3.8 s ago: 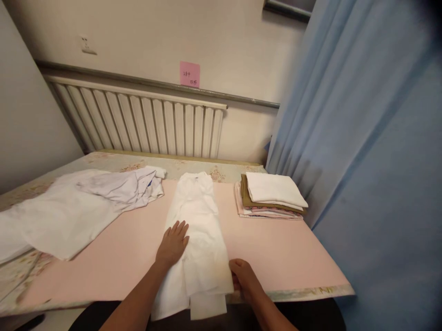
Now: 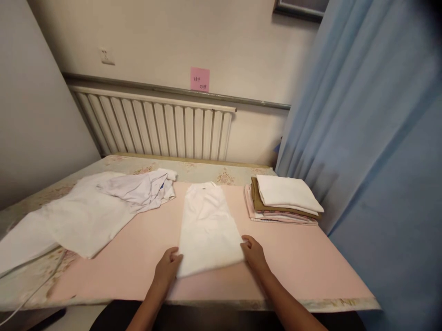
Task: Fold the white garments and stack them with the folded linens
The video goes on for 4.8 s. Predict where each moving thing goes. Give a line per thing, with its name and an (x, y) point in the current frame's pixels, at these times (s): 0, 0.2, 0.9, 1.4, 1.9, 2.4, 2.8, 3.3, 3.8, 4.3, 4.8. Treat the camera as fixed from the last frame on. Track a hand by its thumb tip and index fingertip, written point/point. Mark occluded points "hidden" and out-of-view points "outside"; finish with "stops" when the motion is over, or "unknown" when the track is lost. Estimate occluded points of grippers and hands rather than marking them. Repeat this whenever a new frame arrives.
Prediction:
white long-sleeved garment: (209, 230) (209, 230) (214, 245) (213, 245) (212, 244) (213, 241) stops
left hand: (180, 255)/(178, 251) (181, 259)/(179, 249) (179, 279)/(178, 266) (186, 249)/(183, 242) (186, 238)/(186, 229) (216, 255)/(218, 240) (217, 254)/(218, 239) (217, 254)/(218, 239) (217, 254)/(218, 239) (218, 254)/(218, 239) (211, 252)/(211, 237)
right hand: (243, 243)/(240, 239) (244, 247)/(242, 240) (253, 267)/(249, 261) (241, 244)/(239, 236) (237, 233)/(234, 226) (239, 235)/(236, 228) (253, 263)/(248, 253) (255, 272)/(248, 253) (257, 271)/(249, 260) (246, 259)/(239, 248) (222, 260)/(220, 242)

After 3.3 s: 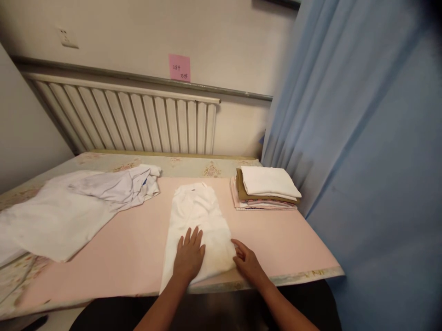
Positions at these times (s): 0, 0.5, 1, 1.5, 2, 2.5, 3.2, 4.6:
left hand: (202, 245)/(202, 231) (202, 245)/(202, 231) (202, 245)/(202, 231) (196, 244)/(196, 230) (175, 258)/(175, 244) (163, 277)/(164, 273) (163, 270)/(161, 265) (197, 247)/(202, 233)
right hand: (236, 258)/(231, 241) (239, 257)/(232, 248) (228, 247)/(222, 237) (206, 250)/(205, 233) (206, 250)/(204, 234) (206, 250)/(204, 235) (206, 250)/(204, 235) (203, 253)/(201, 236)

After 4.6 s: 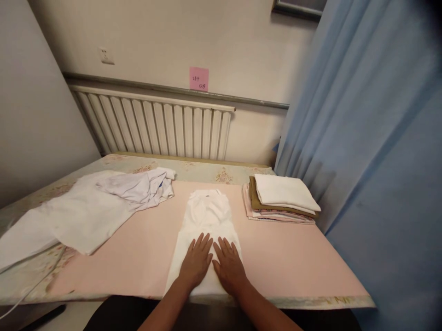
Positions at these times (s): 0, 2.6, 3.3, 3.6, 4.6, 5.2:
white long-sleeved garment: (209, 239) (214, 232) (212, 232) (210, 230) stops
right hand: (215, 259)/(213, 242) (222, 194)/(224, 191) (217, 193)/(220, 194) (209, 189)/(210, 191) (190, 195)/(192, 197) (195, 189)/(193, 190)

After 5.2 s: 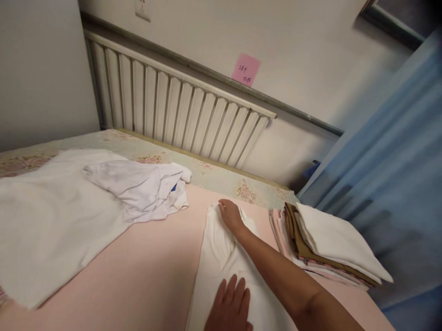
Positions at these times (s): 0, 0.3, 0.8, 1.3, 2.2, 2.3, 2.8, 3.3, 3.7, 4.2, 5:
white long-sleeved garment: (231, 270) (231, 270) (232, 272) (234, 273) (234, 285) stops
left hand: (248, 321)/(249, 290) (245, 319)/(249, 288) (248, 318)/(252, 288) (238, 302)/(245, 280) (239, 313)/(242, 286) (244, 324)/(248, 295) stops
right hand: (221, 205)/(217, 204) (201, 234)/(207, 218) (236, 253)/(230, 234) (256, 310)/(251, 283) (258, 311)/(251, 284) (258, 310)/(251, 285) outside/(252, 321) outside/(256, 321) unknown

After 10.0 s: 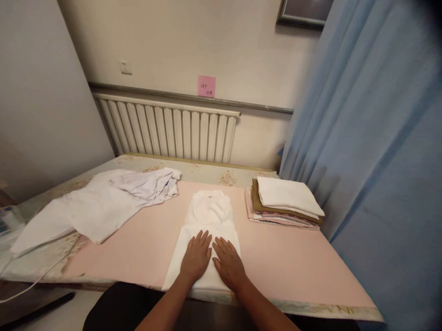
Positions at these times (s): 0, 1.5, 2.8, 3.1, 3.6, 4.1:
white long-sleeved garment: (209, 236) (209, 236) (209, 236) (208, 239) (209, 240) (215, 261)
left hand: (208, 248)/(212, 236) (215, 262)/(221, 249) (193, 286)/(203, 268) (174, 282)/(192, 266) (170, 280)/(181, 268) unknown
right hand: (216, 258)/(212, 243) (231, 272)/(226, 256) (238, 286)/(226, 269) (235, 277)/(228, 267) (234, 275)/(228, 263) (256, 290)/(245, 282)

